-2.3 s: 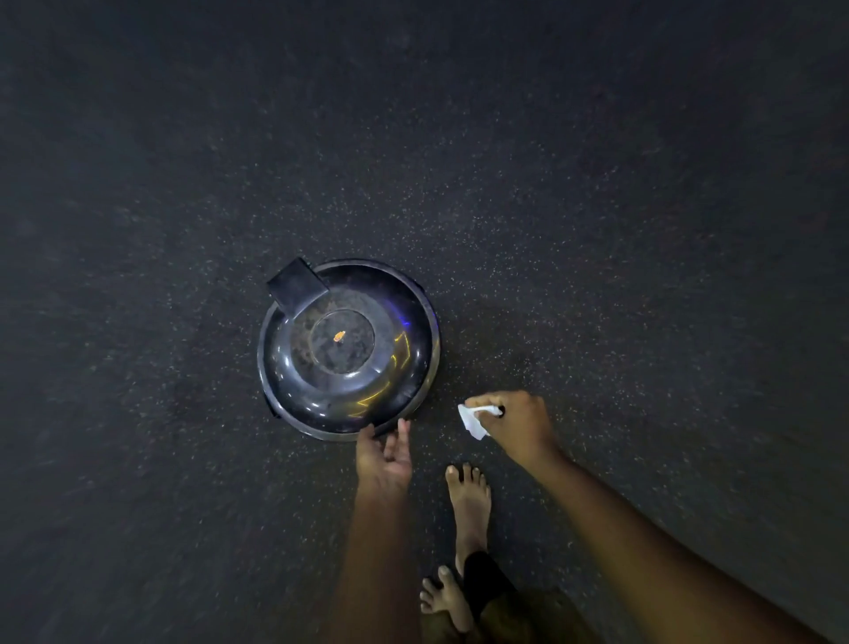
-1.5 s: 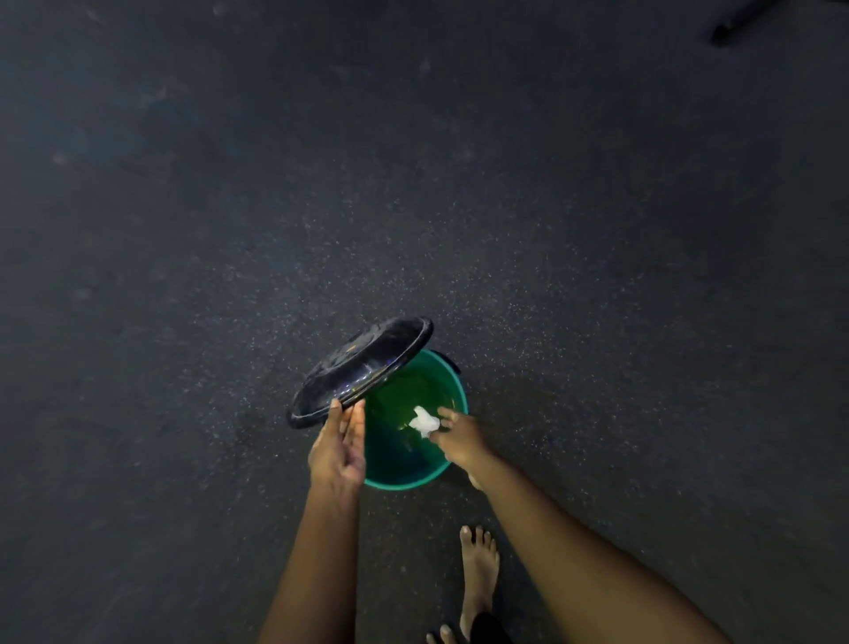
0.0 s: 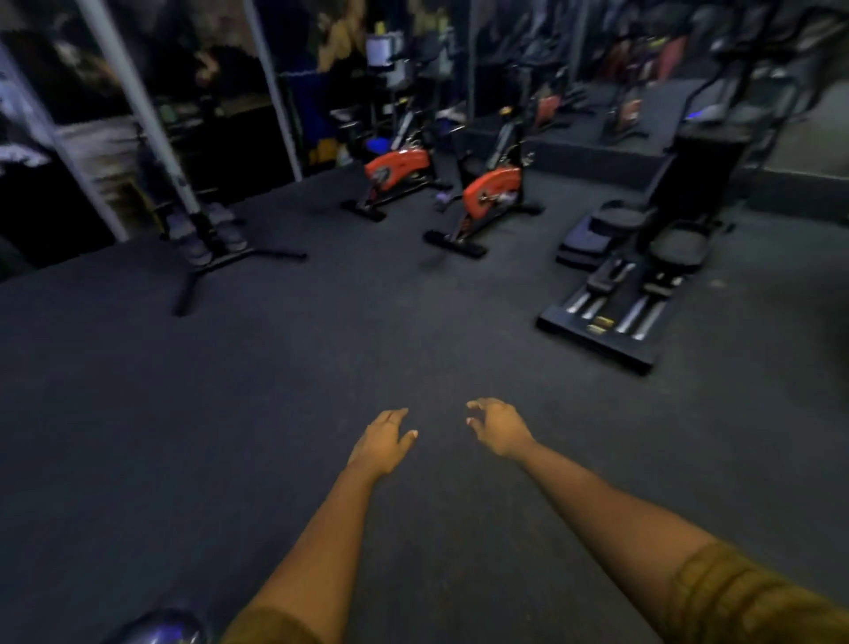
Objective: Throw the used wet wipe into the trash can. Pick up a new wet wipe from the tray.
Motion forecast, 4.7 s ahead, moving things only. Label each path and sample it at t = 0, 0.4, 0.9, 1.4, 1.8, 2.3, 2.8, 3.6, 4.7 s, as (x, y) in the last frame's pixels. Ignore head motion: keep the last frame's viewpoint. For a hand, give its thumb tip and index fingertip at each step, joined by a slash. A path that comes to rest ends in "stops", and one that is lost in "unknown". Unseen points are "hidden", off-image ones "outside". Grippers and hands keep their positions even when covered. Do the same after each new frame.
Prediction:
left hand: (414, 427)/(403, 404) (669, 339)/(655, 320) outside outside outside outside outside outside outside
right hand: (470, 419)/(470, 404) (755, 351)/(762, 338) outside outside outside outside outside outside outside

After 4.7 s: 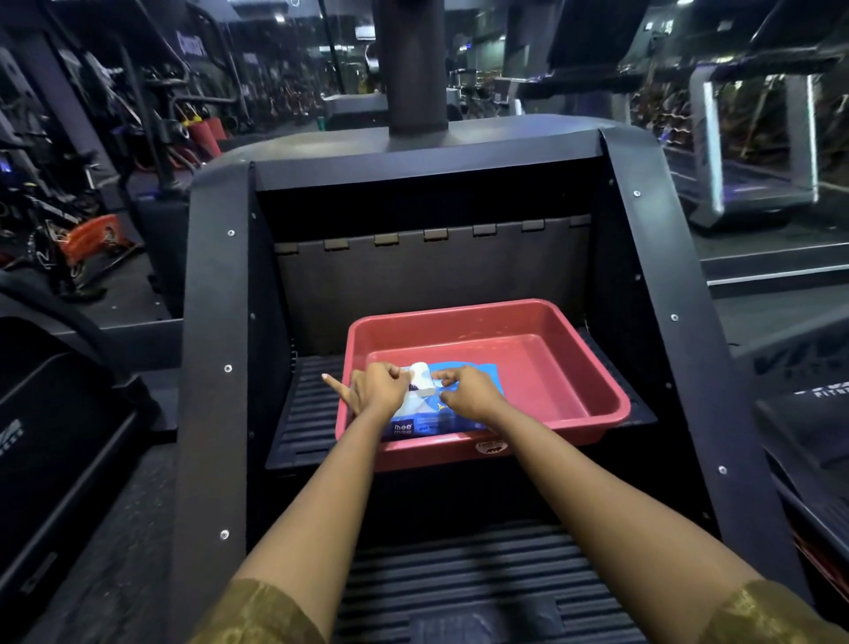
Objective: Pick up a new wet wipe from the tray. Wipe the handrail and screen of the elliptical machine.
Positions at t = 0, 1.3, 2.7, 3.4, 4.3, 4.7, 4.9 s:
white wet wipe: (421, 377) (418, 382) (454, 368) outside hidden hidden hidden
left hand: (407, 366)/(403, 386) (407, 391)/(403, 403) (406, 389)/(391, 365) outside unknown
right hand: (446, 395)/(430, 376) (439, 377)/(439, 368) (452, 368)/(455, 375) outside unknown

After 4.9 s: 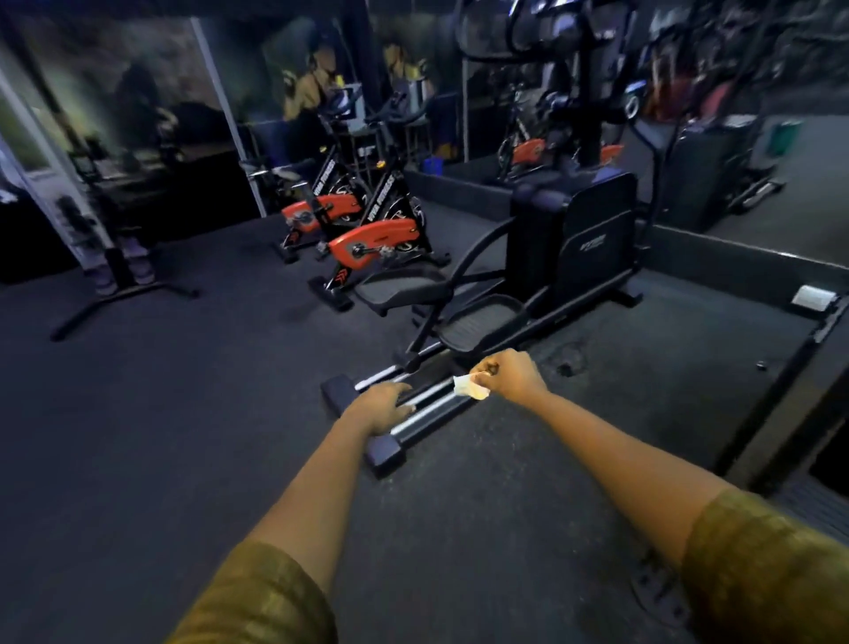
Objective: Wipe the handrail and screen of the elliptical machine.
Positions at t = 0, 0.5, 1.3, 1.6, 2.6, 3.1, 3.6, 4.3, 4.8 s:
white wet wipe: (470, 388) (528, 267) (562, 185) (562, 167) (555, 161) (554, 159) (561, 136) (600, 43) outside
left hand: (411, 406)/(407, 386) (490, 279)/(488, 267) (534, 198)/(540, 194) (543, 172)/(547, 174) (552, 162)/(551, 163) (552, 153)/(555, 157) (561, 137)/(562, 139) (586, 49)/(592, 48) outside
right hand: (477, 379)/(474, 377) (536, 257)/(533, 258) (567, 178)/(566, 180) (567, 162)/(567, 166) (542, 166)/(552, 150) (555, 157)/(556, 157) (559, 139)/(561, 132) (601, 46)/(604, 34) outside

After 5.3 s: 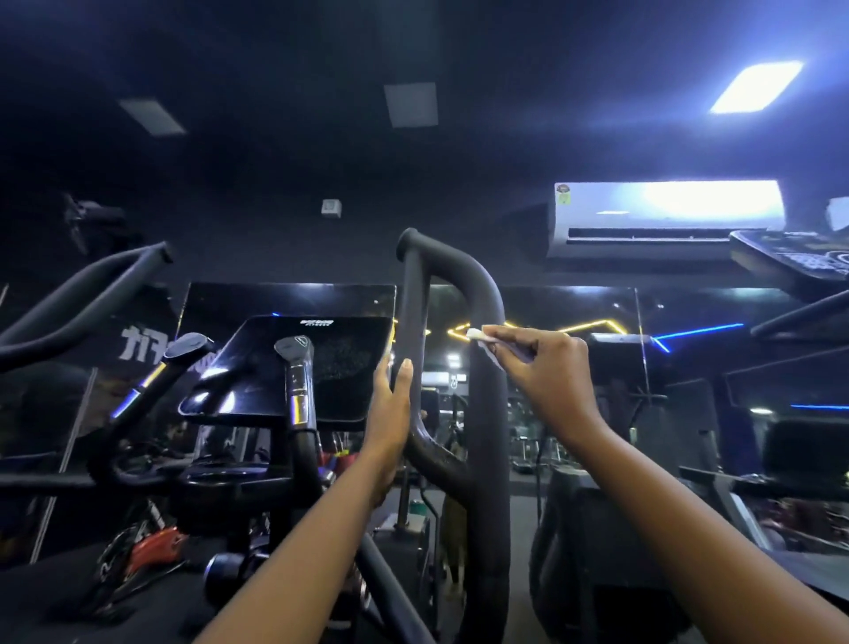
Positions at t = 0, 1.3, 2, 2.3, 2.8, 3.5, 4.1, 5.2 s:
white wet wipe: (480, 337) (429, 278) (409, 238) (406, 287) (404, 276) (403, 304) (416, 325) (403, 419)
left hand: (408, 352)/(389, 343) (404, 339)/(399, 315) (401, 348)/(397, 317) (400, 339)/(397, 317) (395, 349)/(395, 319) (382, 347)/(398, 326) (406, 385)/(390, 351) (375, 394)/(387, 369)
right hand: (488, 342)/(486, 322) (440, 282)/(428, 273) (424, 251)/(408, 251) (421, 306)/(404, 296) (424, 290)/(407, 283) (422, 328)/(399, 312) (426, 341)/(416, 328) (415, 439)/(400, 426)

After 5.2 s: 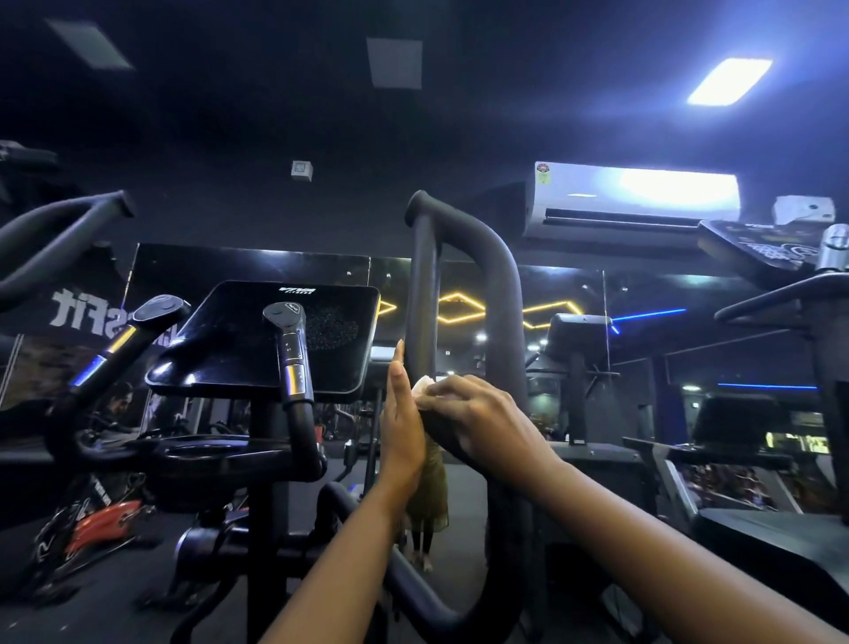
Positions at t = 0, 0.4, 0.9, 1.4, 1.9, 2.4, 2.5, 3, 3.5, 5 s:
white wet wipe: (423, 389) (434, 347) (428, 390) (438, 419) (446, 363) (462, 424) (454, 392) (475, 426) (510, 441) (522, 406)
left hand: (394, 363)/(400, 338) (416, 365)/(399, 338) (419, 362)/(405, 336) (439, 372)/(405, 336) (437, 375)/(405, 343) (435, 377)/(407, 345) (439, 378)/(409, 345) (452, 397)/(401, 348) (450, 424)/(422, 373) (459, 390)/(402, 364)
right hand: (437, 410)/(420, 396) (443, 366)/(432, 354) (442, 409)/(417, 398) (456, 443)/(439, 436) (463, 367)/(448, 354) (478, 417)/(451, 413) (474, 396)/(448, 386) (501, 450)/(474, 436) (539, 465)/(510, 451) (538, 434)/(525, 414)

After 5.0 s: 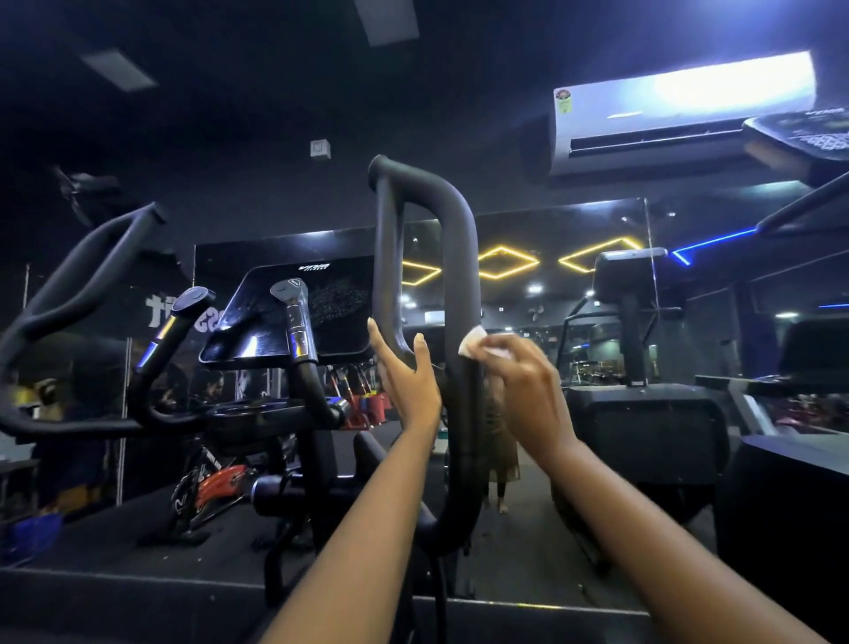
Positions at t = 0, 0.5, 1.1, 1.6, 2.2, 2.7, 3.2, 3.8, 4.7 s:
white wet wipe: (472, 343) (477, 381) (463, 325) (475, 292) (457, 274) (451, 202) (429, 173) (436, 192) (389, 160)
left hand: (420, 335)/(370, 318) (425, 335)/(370, 316) (412, 296)/(378, 257) (412, 299)/(375, 258) (414, 295)/(377, 256) (405, 265)/(372, 223) (412, 235)/(382, 195) stops
right hand: (488, 366)/(475, 350) (498, 406)/(482, 383) (483, 344)/(464, 334) (488, 318)/(482, 291) (484, 311)/(461, 290) (468, 211)/(446, 205) (437, 187)/(422, 184) (445, 196)/(428, 191) (401, 157)/(387, 156)

